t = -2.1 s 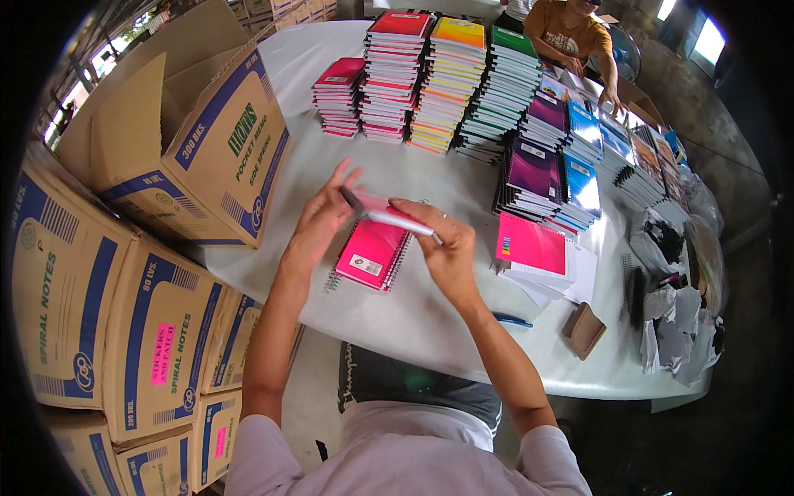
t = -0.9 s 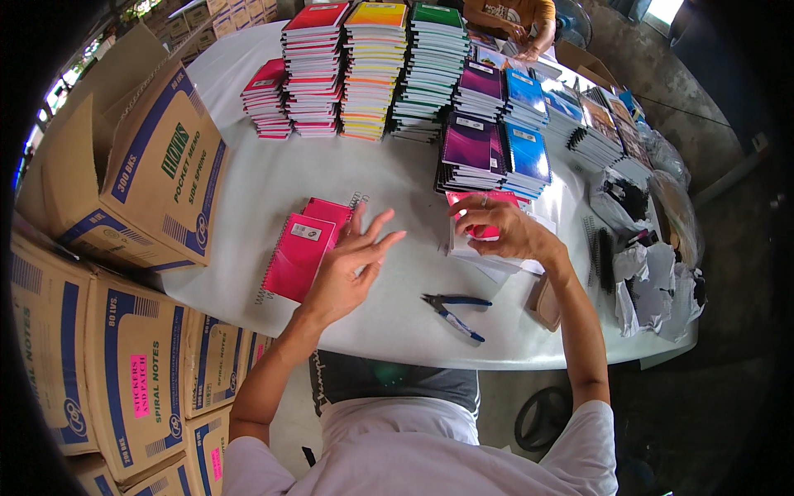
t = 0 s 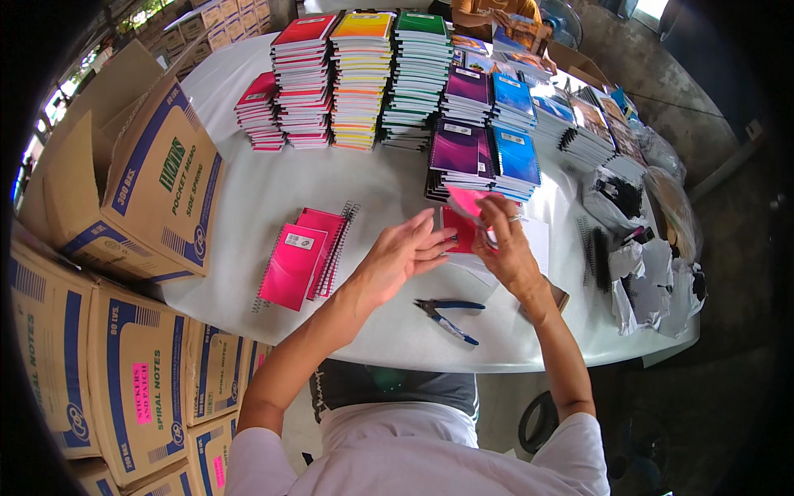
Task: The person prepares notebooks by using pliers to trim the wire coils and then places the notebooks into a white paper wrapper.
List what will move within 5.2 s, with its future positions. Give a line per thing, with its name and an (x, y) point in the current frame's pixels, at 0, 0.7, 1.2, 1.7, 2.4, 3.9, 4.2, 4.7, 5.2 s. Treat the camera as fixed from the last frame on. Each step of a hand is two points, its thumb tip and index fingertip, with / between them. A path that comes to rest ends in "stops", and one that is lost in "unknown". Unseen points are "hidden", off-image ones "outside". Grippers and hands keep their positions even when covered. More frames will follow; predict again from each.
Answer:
pink spiral notebook: (474, 208) (431, 291) (407, 313) (430, 320) (436, 321) (416, 331) (425, 338) (401, 322) (399, 309)
brown pad: (546, 301) (546, 301) (546, 301) (546, 301) (546, 301) (546, 301) (546, 299) (446, 307) (438, 307)
black wire coil: hidden hidden hidden hidden (565, 244) (453, 337) (463, 356) (455, 337) (453, 324)
left hand: (430, 217)/(443, 217) (391, 296)/(404, 259) (382, 316)/(349, 255) (430, 331)/(443, 292) (431, 326)/(443, 289) (420, 340)/(435, 311) (419, 352)/(441, 317) (410, 337)/(421, 279) (411, 326)/(421, 258)
right hand: (475, 239)/(471, 206) (460, 320)/(491, 277) (425, 324)/(433, 312) (467, 316)/(481, 293) (559, 255)/(559, 237) (473, 336)/(474, 317) (534, 329)/(533, 295) (450, 327)/(428, 307) (450, 321)/(427, 300)

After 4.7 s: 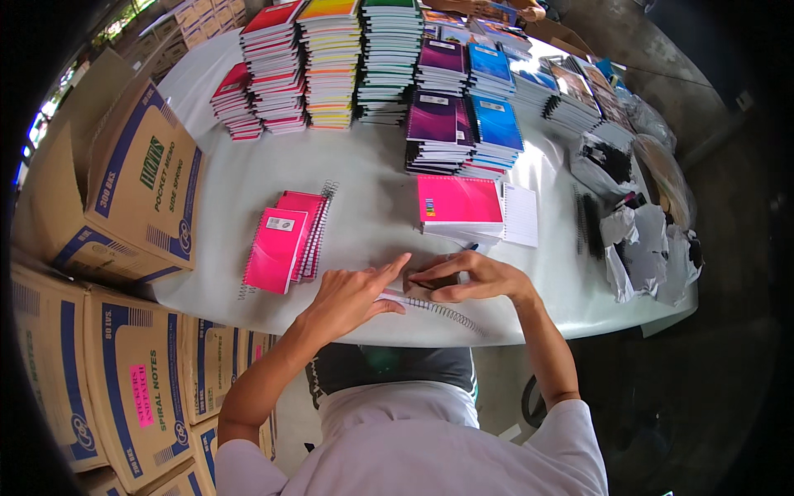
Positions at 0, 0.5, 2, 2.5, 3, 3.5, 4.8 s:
pink spiral notebook: (385, 298) (385, 285) (407, 280) (373, 258) (373, 255) (298, 219) (299, 230)
blue-handled pliers: (469, 249) hidden hidden (454, 280) (404, 300) (429, 270) (431, 276)
brown pad: (431, 280) (422, 280) (427, 255) (536, 275) stops
black wire coil: (444, 311) (440, 297) (415, 278) (388, 263) (391, 255) (324, 224) (329, 230)
left hand: (398, 314)/(404, 253) (398, 303)/(403, 232) (389, 279)/(388, 230) (378, 293)/(373, 253) (380, 285)/(376, 244) (312, 264)/(308, 217) (290, 304)/(304, 294)
right hand: (437, 300)/(413, 282) (436, 294)/(412, 274) (432, 276)/(422, 246) (467, 301)/(455, 274) (405, 317)/(403, 289) (430, 281)/(431, 262) (277, 173)/(312, 189)

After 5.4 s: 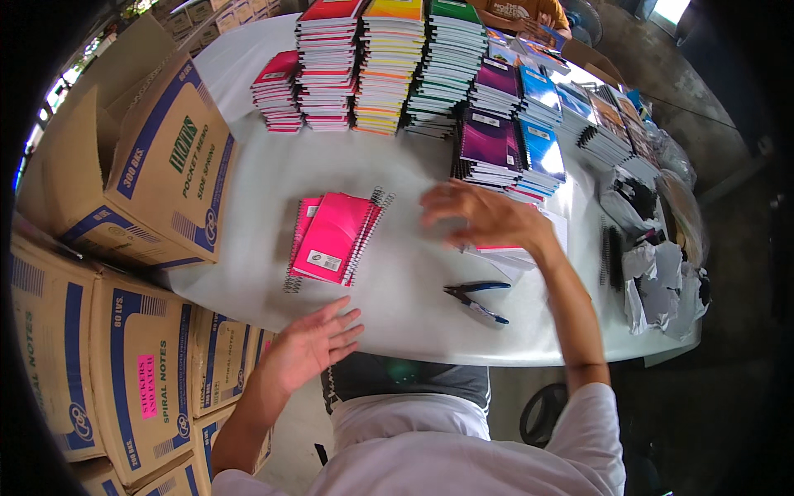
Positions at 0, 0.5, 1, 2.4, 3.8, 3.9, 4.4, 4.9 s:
pink spiral notebook: (502, 239) (507, 217) (503, 223) (443, 319) (476, 321) (478, 321) (472, 319) (471, 318)
black wire coil: hidden hidden hidden hidden (578, 245) (532, 299) (495, 320) (494, 322)
left hand: (327, 317)/(349, 303) (417, 323)/(421, 290) (428, 294)/(435, 272) (414, 322)/(396, 262) (462, 325)/(477, 290) (463, 324)/(480, 291) (463, 327)/(477, 289) (466, 324)/(473, 288)
right hand: (448, 243)/(429, 220) (486, 257)/(465, 234) (491, 242)/(471, 221) (445, 326)/(463, 314) (581, 252)/(578, 242) (526, 306)/(523, 293) (494, 330)/(489, 317) (488, 330)/(492, 317)

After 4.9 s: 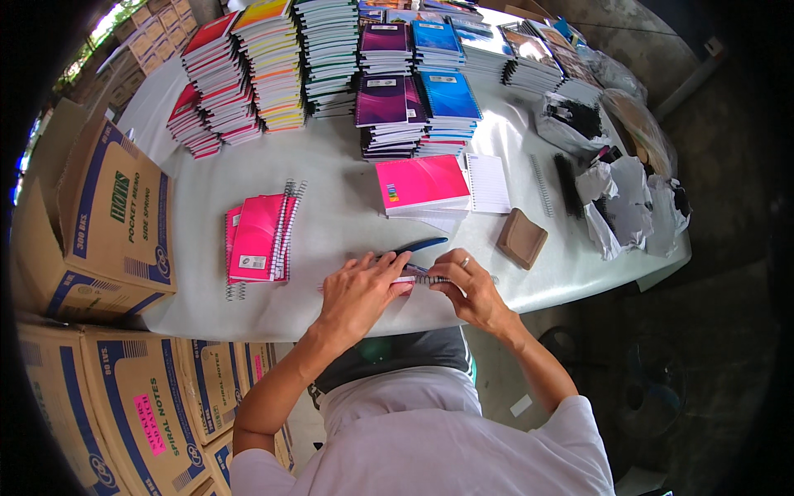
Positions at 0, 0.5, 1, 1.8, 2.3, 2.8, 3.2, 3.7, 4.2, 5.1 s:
pink spiral notebook: (397, 281) (394, 290) (387, 307) (380, 289) (368, 272) (376, 264) (362, 272) (360, 276) (364, 275) (369, 274)
brown pad: (521, 238) (521, 238) (519, 238) (407, 255) (409, 257) (393, 253) (399, 265) (383, 256) (385, 257) (383, 243)
black wire coil: (437, 280) (451, 290) (454, 310) (440, 275) (427, 272) (432, 274) (431, 278) (403, 284) (395, 274) (385, 271)
left hand: (407, 289)/(406, 251) (403, 298)/(413, 257) (409, 322)/(420, 295) (392, 296)/(389, 231) (389, 285)/(381, 218) (382, 277)/(377, 203) (371, 290)/(368, 229) (375, 284)/(338, 216) (375, 282)/(327, 216) (368, 279)/(345, 224)
right hand: (433, 290)/(431, 276) (427, 298)/(426, 277) (516, 268)/(513, 224) (429, 273)/(403, 259) (428, 264)/(402, 254) (411, 250)/(393, 240) (411, 275)/(390, 262) (398, 276)/(380, 258) (391, 258)/(376, 251) (395, 266)/(388, 238)

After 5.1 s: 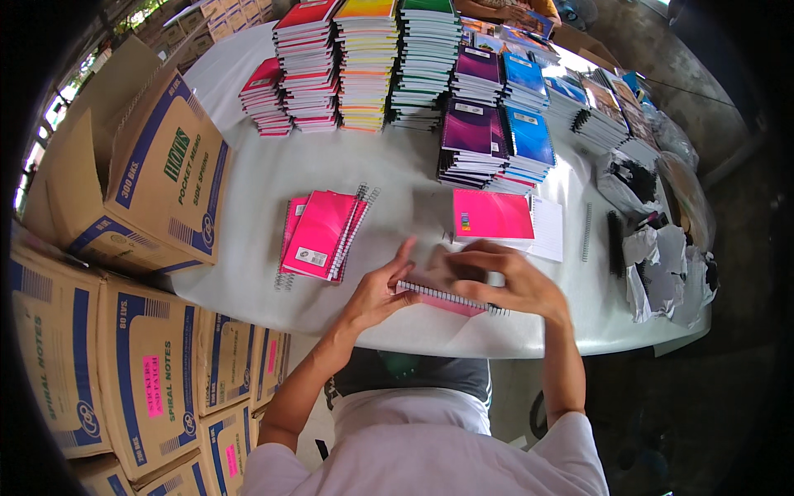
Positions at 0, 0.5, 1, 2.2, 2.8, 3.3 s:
pink spiral notebook: (320, 233) (320, 233) (320, 233) (347, 228) hidden hidden
pink spiral notebook: (439, 299) (410, 265) (407, 264) (305, 238) (319, 238) (319, 238)
blue-handled pliers: (473, 277) (468, 273) (432, 313) (478, 282) stops
brown pad: (454, 270) (560, 291) stops
black wire coil: (452, 298) (419, 273) (422, 266) (277, 253) (283, 251) (288, 248)
left hand: (421, 298)/(409, 240) (407, 303)/(393, 258) (404, 299)/(403, 258) (294, 202)/(289, 196) (338, 215)/(313, 164) (374, 249)/(363, 192)
right hand: (459, 293)/(454, 264) (469, 295)/(474, 264) (434, 331)/(429, 303) (364, 209)/(382, 199) (478, 248)/(455, 229) (474, 246)/(456, 227)

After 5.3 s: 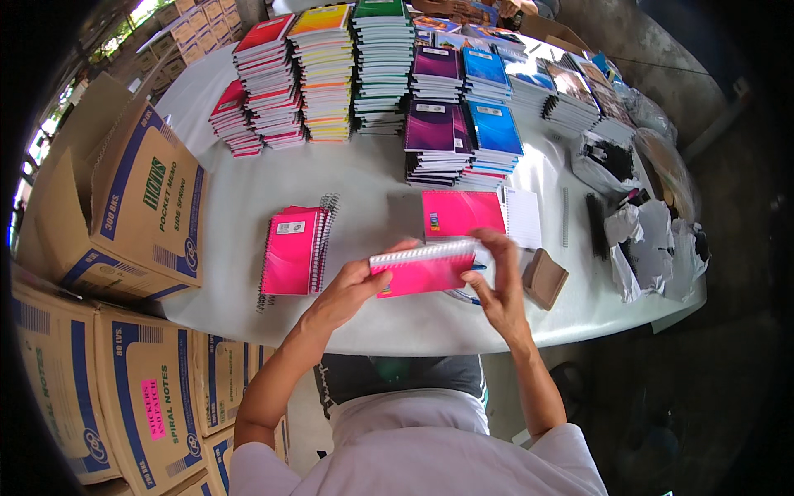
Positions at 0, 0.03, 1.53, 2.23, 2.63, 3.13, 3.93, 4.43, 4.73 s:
pink spiral notebook: (423, 269) (420, 277) (437, 300) (425, 308) (427, 311) (421, 324) (403, 312) (406, 307) (409, 308)
brown pad: (545, 279) (545, 279) (545, 279) (545, 279) (545, 279) (521, 270) (432, 298) (442, 292) (419, 287)
black wire coil: (566, 217) (566, 217) (476, 302) (492, 306) (486, 304) (468, 339) (452, 328) (453, 314) (447, 317)
left hand: (396, 272)/(412, 246) (393, 281)/(410, 255) (437, 312)/(443, 273) (439, 309)/(453, 280) (437, 316)/(450, 289) (430, 336)/(449, 289) (411, 325)/(420, 262) (410, 313)/(367, 237) (406, 310)/(372, 243)
right hand: (451, 278)/(475, 238) (446, 285)/(461, 252) (462, 309)/(456, 295) (460, 314)/(462, 296) (456, 323)/(458, 305) (522, 308)/(514, 275) (463, 318)/(441, 304) (453, 303)/(436, 295) (442, 301)/(428, 291)

